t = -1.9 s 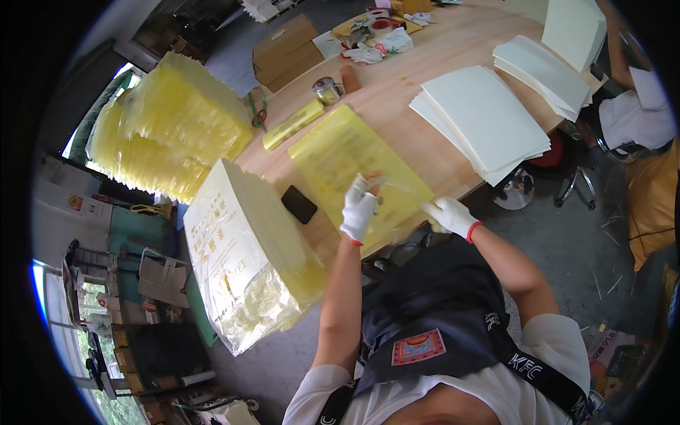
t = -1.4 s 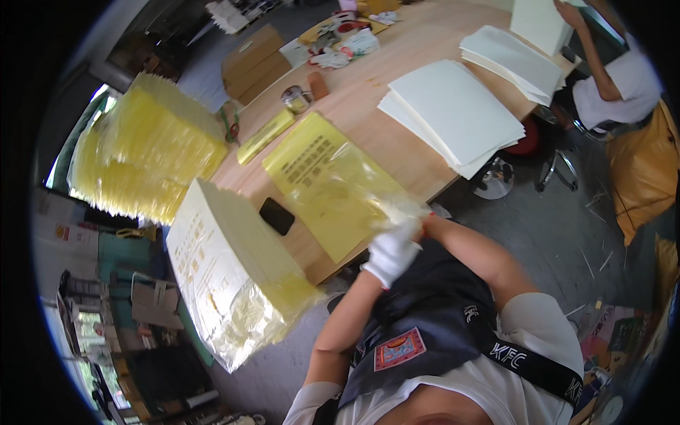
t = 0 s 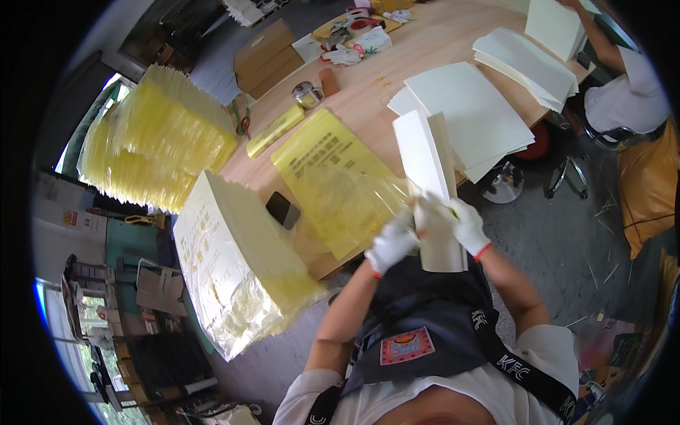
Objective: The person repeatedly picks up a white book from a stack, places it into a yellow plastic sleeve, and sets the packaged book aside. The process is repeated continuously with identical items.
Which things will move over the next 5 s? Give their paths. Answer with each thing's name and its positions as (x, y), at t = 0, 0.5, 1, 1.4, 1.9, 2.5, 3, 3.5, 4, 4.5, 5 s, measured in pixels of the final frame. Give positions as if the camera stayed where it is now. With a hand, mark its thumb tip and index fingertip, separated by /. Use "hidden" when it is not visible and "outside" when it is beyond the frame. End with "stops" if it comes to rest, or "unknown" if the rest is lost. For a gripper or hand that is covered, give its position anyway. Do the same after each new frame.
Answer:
yellow printed plastic sleeve: (351, 202) (356, 214) (351, 202) (360, 219) (372, 252) (377, 219) (206, 256) (214, 251) stops
thin white book: (430, 191) (396, 227) (374, 218) (373, 241) (367, 248) (373, 214) (203, 251) (212, 246) stops
yellow printed plastic sleeve: hidden hidden hidden hidden (291, 195) (291, 195) (291, 195) (291, 195) (324, 185) (329, 185) (339, 214)
left hand: (415, 225)/(406, 196) (406, 266)/(407, 239) (413, 228)/(421, 214) (370, 286)/(369, 280) (374, 332)/(368, 335) (359, 282)/(358, 277) (192, 333)/(196, 328) (350, 270)/(347, 267) (366, 214)/(364, 215) (322, 182)/(320, 179) (430, 247)/(444, 238)
right hand: (439, 210)/(443, 208) (418, 229)/(421, 225) (393, 245)/(390, 234) (430, 243)/(433, 229) (445, 306)/(455, 304) (434, 234)/(436, 236) (251, 261)/(260, 253) (367, 297)/(366, 289) (390, 272)/(389, 267) (383, 200)/(393, 199) (372, 211)/(365, 199)

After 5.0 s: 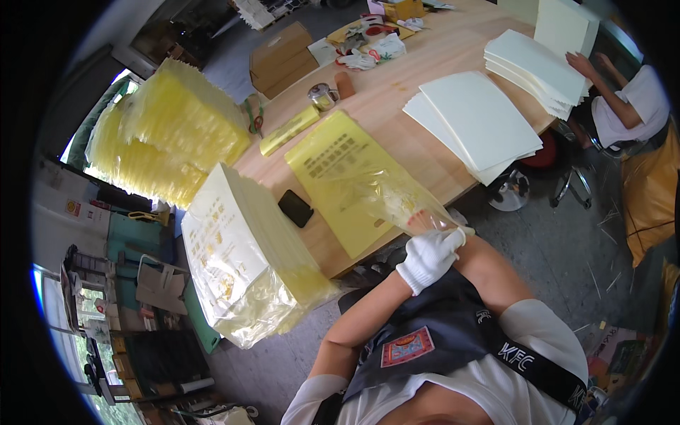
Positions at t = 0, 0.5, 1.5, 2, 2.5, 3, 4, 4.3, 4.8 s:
yellow printed plastic sleeve: (377, 197) (359, 175) (362, 201) (307, 213) (341, 187) (349, 193) (361, 229) (358, 229) (368, 232)
thin white book: (480, 117) (481, 117) (442, 186) (426, 226) (408, 215) (411, 200) (392, 249) (390, 246) (396, 245)
left hand: (447, 244)/(461, 235) (407, 212)/(410, 208) (455, 249)/(438, 216) (398, 239)/(393, 200) (424, 241)/(435, 228) (449, 233)/(465, 220) (386, 339)/(378, 341) (386, 333)/(379, 335) (376, 319)/(366, 315)
right hand: (388, 210)/(382, 198) (481, 175)/(481, 160) (444, 210)/(446, 205) (448, 237)/(455, 230) (426, 217)/(419, 215) (405, 228)/(404, 218) (470, 299)/(477, 297) (464, 289)/(473, 290) (394, 169)/(400, 154)

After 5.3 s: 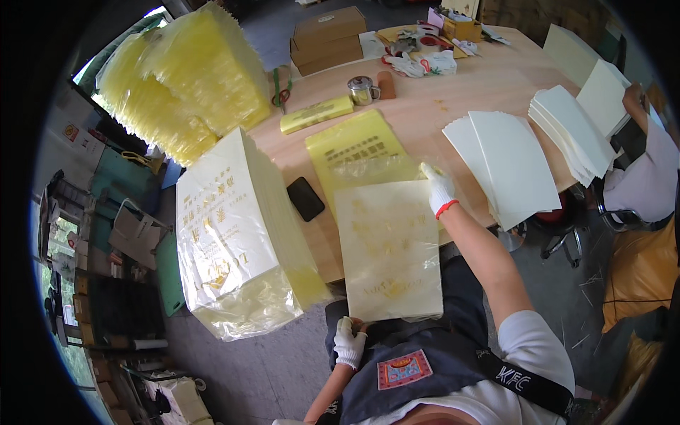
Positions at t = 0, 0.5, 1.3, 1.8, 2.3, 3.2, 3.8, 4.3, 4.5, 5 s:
yellow printed plastic sleeve: (388, 239) (389, 243) (408, 275) (402, 256) (395, 223) (211, 230) (221, 217) stops
thin white book: (390, 251) (390, 250) (409, 271) (403, 252) (394, 215) (209, 221) (219, 211) stops
yellow printed plastic sleeve: (359, 154) (359, 154) (359, 154) (359, 154) (359, 154) (359, 154) (359, 154) (382, 193) (384, 185) (384, 183)
left hand: (365, 328)/(357, 322) (353, 318)/(347, 311) (367, 355)/(367, 356) (377, 325)/(372, 327) (357, 289)/(357, 288) (179, 303)/(180, 298) (293, 307)/(294, 308) (391, 239)/(385, 232) (389, 236)/(387, 235) (369, 197)/(370, 192)
right hand: (424, 164)/(422, 166) (396, 296)/(396, 265) (463, 331)/(472, 329) (447, 313)/(456, 315) (460, 264)/(459, 260) (266, 223)/(285, 224) (349, 321)/(347, 292) (409, 314)/(409, 301) (420, 303)/(419, 293) (403, 217)/(409, 218)

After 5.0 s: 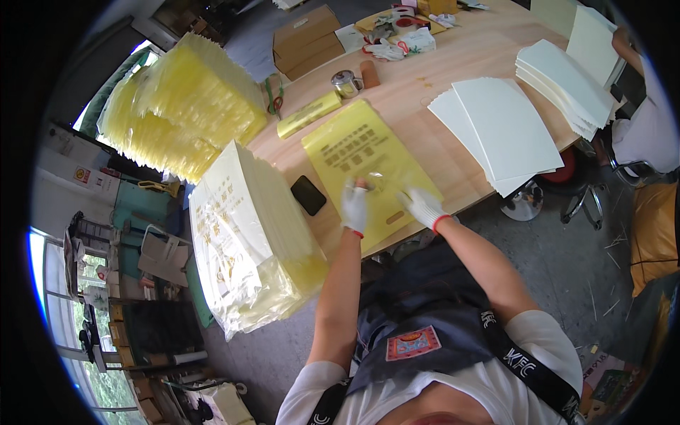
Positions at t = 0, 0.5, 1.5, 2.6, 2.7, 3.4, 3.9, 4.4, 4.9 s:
yellow printed plastic sleeve: (369, 168) (391, 184) (382, 184) (351, 219) (356, 217) (387, 195) (392, 219) (394, 218) (392, 205)
thin white book: (507, 127) (507, 127) (506, 136) (436, 230) (430, 230) (414, 210) (401, 235) (394, 216) (390, 197)
left hand: (362, 184)/(363, 179) (457, 230)/(467, 220) (453, 202)/(462, 201) (408, 247)/(402, 211) (422, 260)/(417, 224) (431, 241)/(435, 235) (374, 288)/(370, 287) (375, 292)/(368, 293) (380, 256)/(376, 255)
right hand: (400, 198)/(409, 198) (402, 206)/(407, 200) (489, 188)/(483, 177) (439, 232)/(448, 224) (436, 231)/(445, 224) (406, 220)/(407, 199) (460, 258)/(464, 254) (462, 262)/(471, 263) (444, 232)/(443, 235)

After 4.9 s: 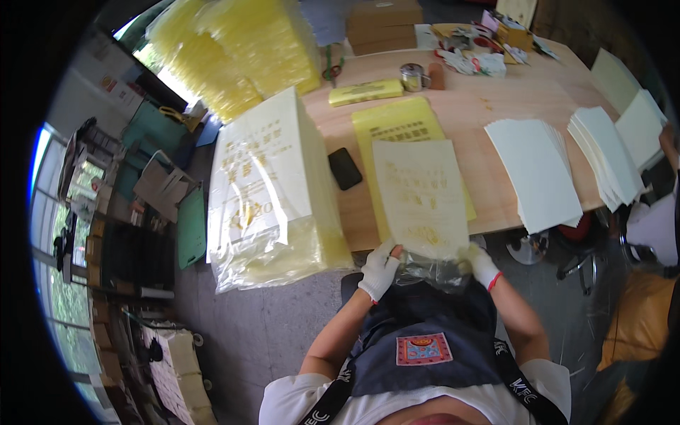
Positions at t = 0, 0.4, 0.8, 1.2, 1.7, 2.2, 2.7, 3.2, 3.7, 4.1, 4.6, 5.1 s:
yellow printed plastic sleeve: (421, 206) (250, 165) (257, 170) stops
thin white book: (421, 199) (249, 155) (256, 164) stops
yellow printed plastic sleeve: (402, 136) (402, 136) (402, 136) (417, 168) (435, 164) (432, 163) (439, 160) (439, 177) (440, 174) (412, 183) (426, 191) (418, 179)
thin white book: (533, 173) (533, 173) (533, 173) (533, 173) (533, 173) (533, 173) (533, 173) (533, 173) (539, 169) (498, 221) (495, 221) (453, 238)
left hand: (402, 252)/(397, 250) (181, 246)/(187, 237) (301, 278)/(304, 279) (427, 222)/(422, 218) (418, 203)/(414, 204) (418, 207)/(418, 206) (431, 191)/(437, 181) (455, 229)/(461, 222) (473, 224)/(478, 219) (465, 227)/(466, 220) (465, 243)/(465, 214) (441, 288)/(447, 262)
right hand: (460, 248)/(458, 250) (322, 199)/(324, 207) (353, 286)/(364, 280) (415, 292)/(422, 289) (434, 211)/(431, 218) (427, 197)/(427, 204) (461, 209)/(458, 218) (449, 238)/(445, 232) (538, 226)/(537, 217) (516, 247)/(523, 238) (497, 241)/(503, 250) (467, 238)/(462, 242)

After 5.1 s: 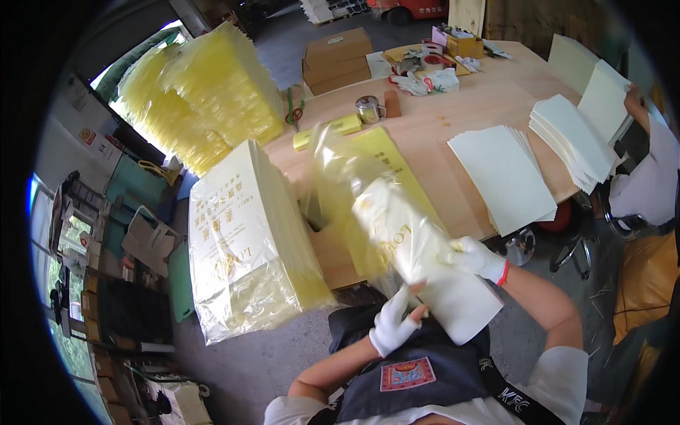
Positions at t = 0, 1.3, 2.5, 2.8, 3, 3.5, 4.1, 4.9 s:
yellow printed plastic sleeve: (377, 212) (399, 277) (209, 218) (228, 234) (235, 223) stops
thin white book: (427, 260) (399, 273) (207, 209) (227, 227) (233, 217) stops
yellow printed plastic sleeve: (391, 175) (391, 175) (391, 175) (391, 175) (391, 175) (377, 200) (377, 199) (413, 210)
left hand: (420, 309)/(423, 285) (384, 363)/(377, 362) (171, 284)/(168, 265) (204, 304)/(209, 289) (270, 343)/(277, 340) (399, 249)/(394, 248) (380, 223)/(379, 223) (450, 269)/(455, 264)
right hand: (439, 258)/(437, 262) (456, 345)/(466, 343) (278, 224)/(291, 237) (286, 273)/(300, 249) (349, 336)/(359, 327) (411, 314)/(419, 310) (391, 224)/(391, 232) (421, 253)/(419, 249)

